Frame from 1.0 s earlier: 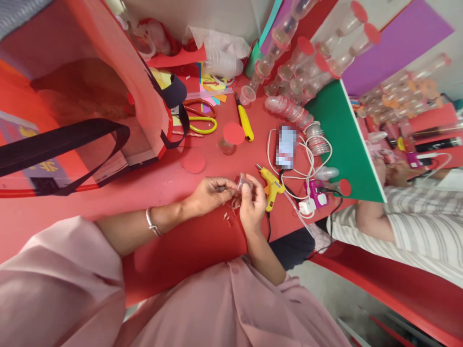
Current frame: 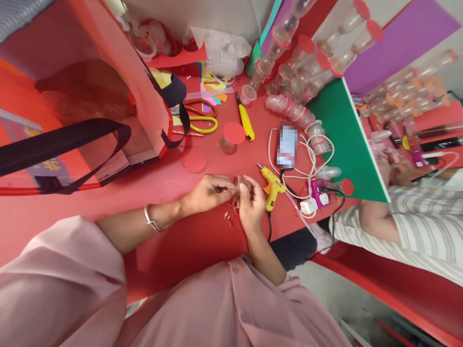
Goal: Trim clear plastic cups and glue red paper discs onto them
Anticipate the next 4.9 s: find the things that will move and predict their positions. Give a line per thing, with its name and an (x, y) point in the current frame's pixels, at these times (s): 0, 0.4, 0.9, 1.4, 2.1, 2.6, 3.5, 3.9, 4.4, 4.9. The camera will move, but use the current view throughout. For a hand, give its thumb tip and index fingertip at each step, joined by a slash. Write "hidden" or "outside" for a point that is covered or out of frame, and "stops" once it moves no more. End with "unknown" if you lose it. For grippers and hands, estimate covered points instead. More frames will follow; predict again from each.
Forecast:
left hand: (241, 192)/(234, 199) (238, 186)/(236, 190) (240, 187)/(239, 189) (242, 189)/(237, 193) (242, 187)/(237, 193) (242, 189)/(238, 195) (235, 180)/(230, 188) stops

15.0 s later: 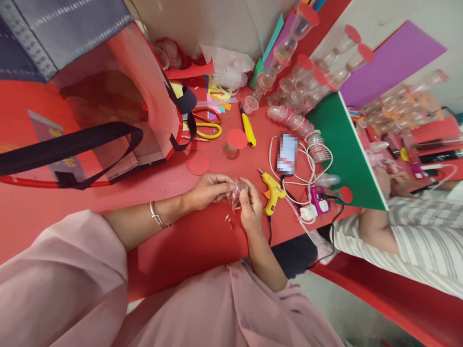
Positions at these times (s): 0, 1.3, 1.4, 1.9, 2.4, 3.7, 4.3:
left hand: (238, 187)/(234, 192) (242, 190)/(236, 195) (242, 190)/(236, 194) (243, 192)/(239, 192) (243, 200)/(238, 201) (245, 192)/(239, 198) (243, 191)/(238, 197)
right hand: (243, 191)/(240, 180) (245, 190)/(244, 179) (245, 190)/(243, 179) (251, 189)/(246, 180) (254, 189)/(248, 179) (247, 187)/(242, 183) (245, 188)/(237, 181)

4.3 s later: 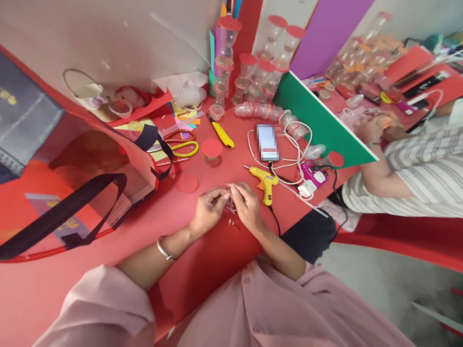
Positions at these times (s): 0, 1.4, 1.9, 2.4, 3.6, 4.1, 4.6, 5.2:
right hand: (234, 189)/(226, 186) (236, 189)/(227, 184) (236, 189)/(226, 187) (236, 189)/(226, 187) (235, 191)/(226, 188) (237, 190)/(227, 192) (238, 190)/(228, 191) (237, 191)/(229, 195)

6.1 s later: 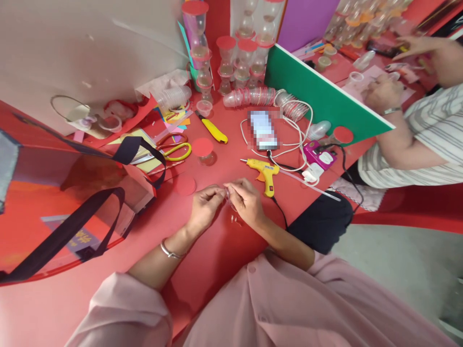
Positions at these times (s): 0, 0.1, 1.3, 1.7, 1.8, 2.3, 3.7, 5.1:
small clear plastic cup: (228, 194) (228, 194) (230, 198) (231, 197) (230, 197) (229, 194) (237, 194) (220, 203)
right hand: (232, 189)/(223, 186) (233, 188)/(223, 185) (234, 189)/(226, 193) (236, 187)/(226, 190) (236, 187)/(226, 190) (234, 190)/(224, 187) (244, 182)/(233, 186) (225, 199)/(218, 192)

